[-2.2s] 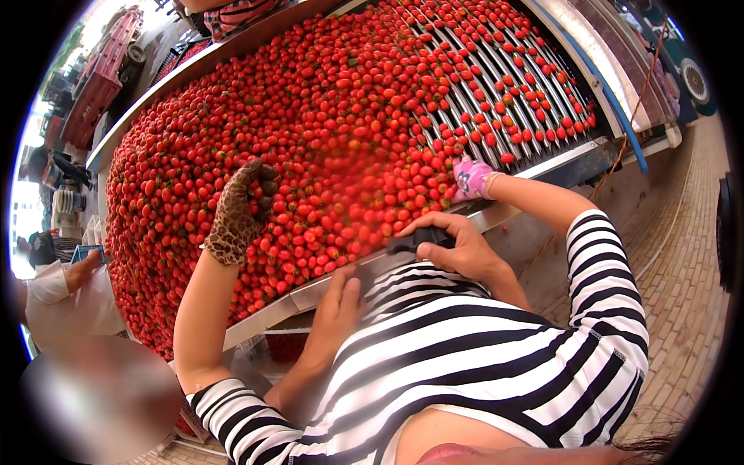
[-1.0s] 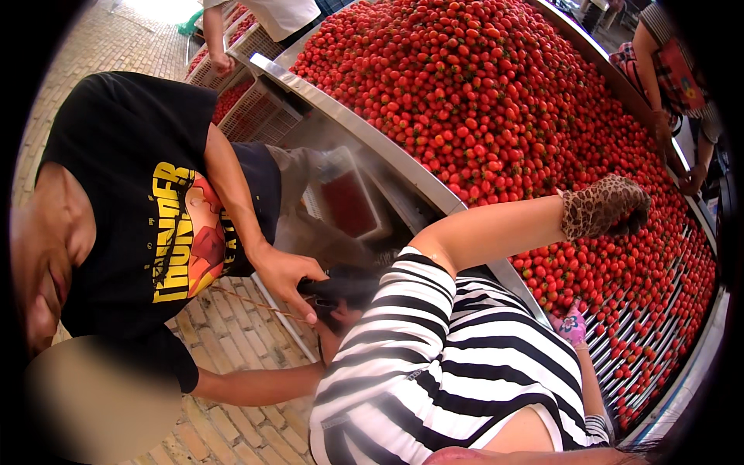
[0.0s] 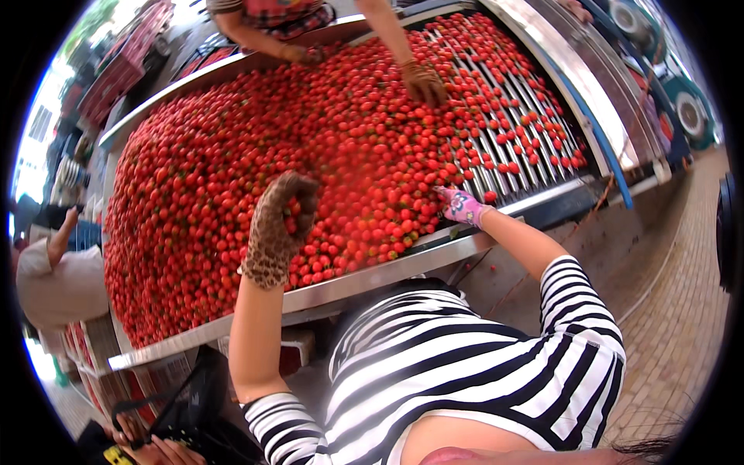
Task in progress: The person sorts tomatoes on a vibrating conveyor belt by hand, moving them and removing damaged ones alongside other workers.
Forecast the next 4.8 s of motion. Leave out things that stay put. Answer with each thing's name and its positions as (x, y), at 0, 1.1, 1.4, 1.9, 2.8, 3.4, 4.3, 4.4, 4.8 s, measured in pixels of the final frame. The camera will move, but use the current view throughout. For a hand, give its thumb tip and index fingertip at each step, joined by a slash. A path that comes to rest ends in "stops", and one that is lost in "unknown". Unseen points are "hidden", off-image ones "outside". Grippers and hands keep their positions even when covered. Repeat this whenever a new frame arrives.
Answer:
handful of red cherry tomatoes: (293, 212) (272, 222) (273, 228) (265, 229) (284, 247) (286, 247) (270, 263) (251, 282) (240, 336)
left hand: (290, 173)/(308, 182) (261, 204)/(274, 207) (263, 209)/(273, 210) (255, 211)/(267, 213) (273, 224)/(292, 228) (275, 231)/(286, 222) (252, 255)/(263, 244) (234, 277)/(242, 265) (226, 336)/(227, 326)
right hand: (451, 206)/(440, 187) (323, 198)/(319, 178) (442, 154)/(453, 139) (294, 200)/(301, 178) (420, 179)/(422, 175) (414, 200)/(410, 197) (300, 217)/(292, 204) (305, 211)/(296, 199) (320, 196)/(314, 188)

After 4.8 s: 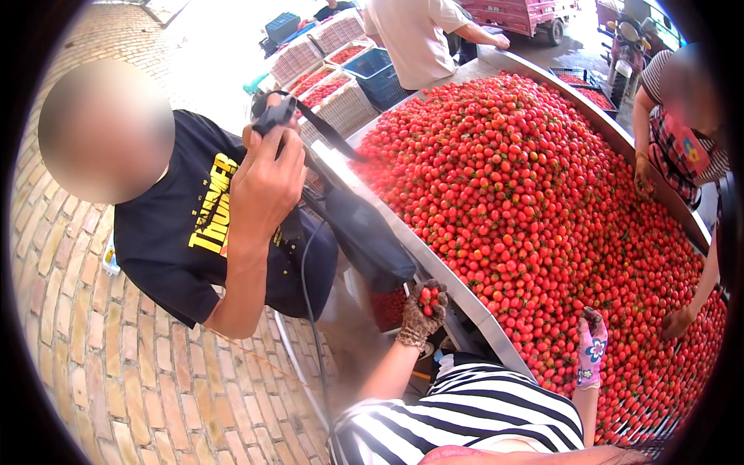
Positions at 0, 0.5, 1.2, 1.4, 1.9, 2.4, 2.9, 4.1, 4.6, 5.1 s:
handful of red cherry tomatoes: (428, 300) (433, 300) (416, 323) (411, 321) hidden hidden hidden hidden hidden hidden
left hand: (420, 285)/(432, 283) (423, 287)/(435, 286) (412, 310)/(422, 311) (397, 309)/(406, 309) (420, 264)/(427, 264) (497, 278)/(500, 277) (563, 276)/(567, 273) unknown
right hand: (583, 320)/(586, 310) (584, 317)/(587, 307) (587, 319)/(590, 308) (590, 325)/(593, 314) (633, 380)/(644, 379) (623, 373)/(641, 375) (556, 303)/(569, 289) (663, 408)/(664, 409) (659, 375)/(661, 376) (645, 428)/(657, 432)

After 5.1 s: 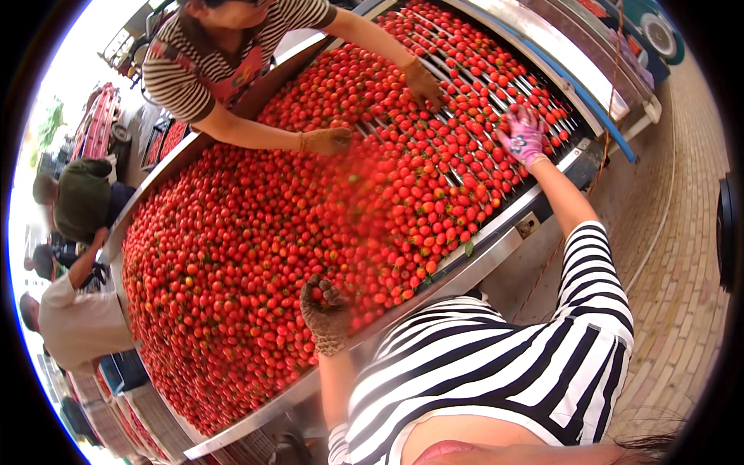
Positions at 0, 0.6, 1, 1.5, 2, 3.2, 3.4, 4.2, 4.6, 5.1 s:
left hand: (305, 287)/(312, 279) (282, 331)/(286, 322) (271, 339)/(275, 331) (278, 340)/(283, 333) (274, 325)/(280, 321) (310, 274)/(318, 264) (304, 289)/(315, 281) (285, 321)/(288, 311) (277, 327)/(282, 316) (271, 331)/(277, 322)
right hand: (488, 133)/(498, 111) (386, 221)/(391, 192) (296, 288)/(290, 270) (411, 134)/(418, 118) (331, 266)/(324, 249) (366, 136)/(368, 120) (411, 95)/(425, 76) (293, 249)/(292, 234) (397, 157)/(396, 137) (411, 220)/(410, 189)

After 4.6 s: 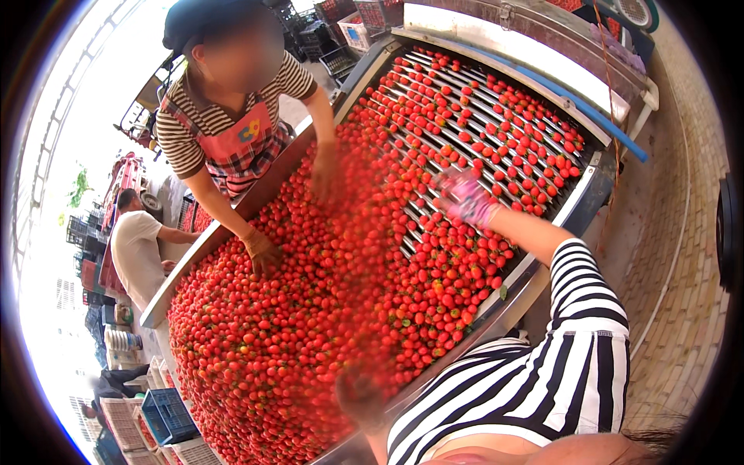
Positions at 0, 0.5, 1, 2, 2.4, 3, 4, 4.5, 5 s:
handful of red cherry tomatoes: hidden hidden hidden hidden (366, 375) (381, 351) hidden hidden hidden
left hand: (339, 382)/(343, 371) (332, 386)/(338, 377) (326, 399)/(329, 389) (328, 391)/(329, 382) (347, 367)/(353, 356) (362, 341)/(374, 337) (326, 398)/(328, 381) (329, 386)/(331, 375) (339, 375)/(341, 362)
right hand: (440, 205)/(436, 184) (461, 264)/(456, 234) (389, 317)/(397, 295) (452, 220)/(454, 214) (444, 226)/(444, 222) (454, 201)/(460, 181) (330, 307)/(321, 290) (414, 184)/(417, 167) (427, 225)/(428, 222)

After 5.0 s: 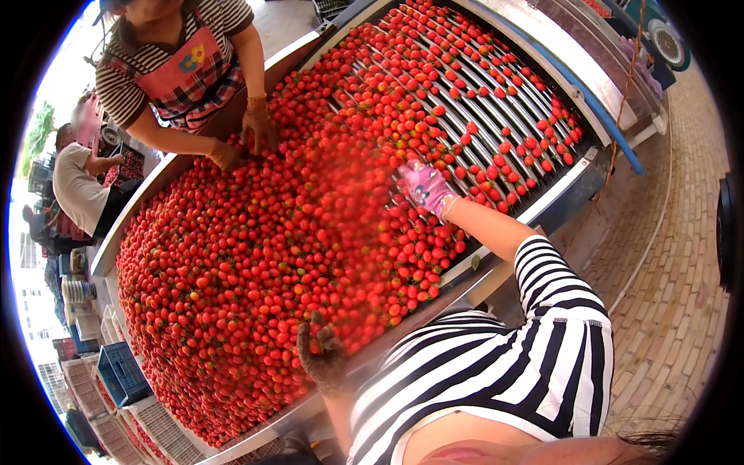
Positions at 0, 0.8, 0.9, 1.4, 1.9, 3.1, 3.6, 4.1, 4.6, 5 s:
handful of red cherry tomatoes: hidden hidden (355, 300) (363, 297) (364, 293) (309, 370) (310, 378) (309, 373) (312, 358) (318, 354)
left hand: (299, 336)/(302, 321) (350, 284)/(354, 268) (335, 286)/(346, 274) (343, 285)/(356, 271) (339, 287)/(347, 267) (291, 376)/(284, 354) (296, 388)/(286, 369) (293, 377)/(285, 356) (294, 361)/(289, 339) (299, 360)/(295, 336)
right hand: (405, 177)/(406, 174) (349, 286)/(347, 272) (356, 265)/(350, 250) (447, 178)/(443, 167) (444, 91)/(456, 80) (464, 156)/(463, 134) (360, 273)/(365, 247) (356, 233)/(353, 227) (386, 180)/(389, 175) (435, 198)/(436, 190)

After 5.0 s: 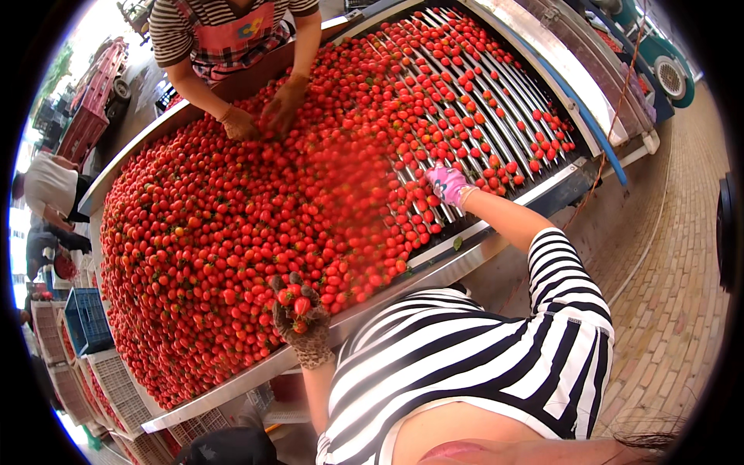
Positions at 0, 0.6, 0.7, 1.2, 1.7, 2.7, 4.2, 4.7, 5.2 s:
handful of red cherry tomatoes: (295, 303) (288, 377) (287, 386) (286, 416) hidden hidden hidden hidden hidden
left hand: (275, 307)/(275, 281) (266, 310)/(279, 295) (269, 334)/(278, 318) (279, 428)/(273, 415) (262, 367)/(260, 360) (280, 329)/(271, 326) (281, 317)/(274, 314) (271, 352)/(273, 348) (279, 336)/(272, 331)
right hand: (429, 180)/(430, 174) (283, 321)/(265, 302) (280, 351)/(255, 323) (260, 282)/(247, 268) (462, 201)/(450, 159) (383, 126)/(390, 104) (398, 94)/(412, 82) (302, 179)/(314, 161) (317, 212)/(305, 188)

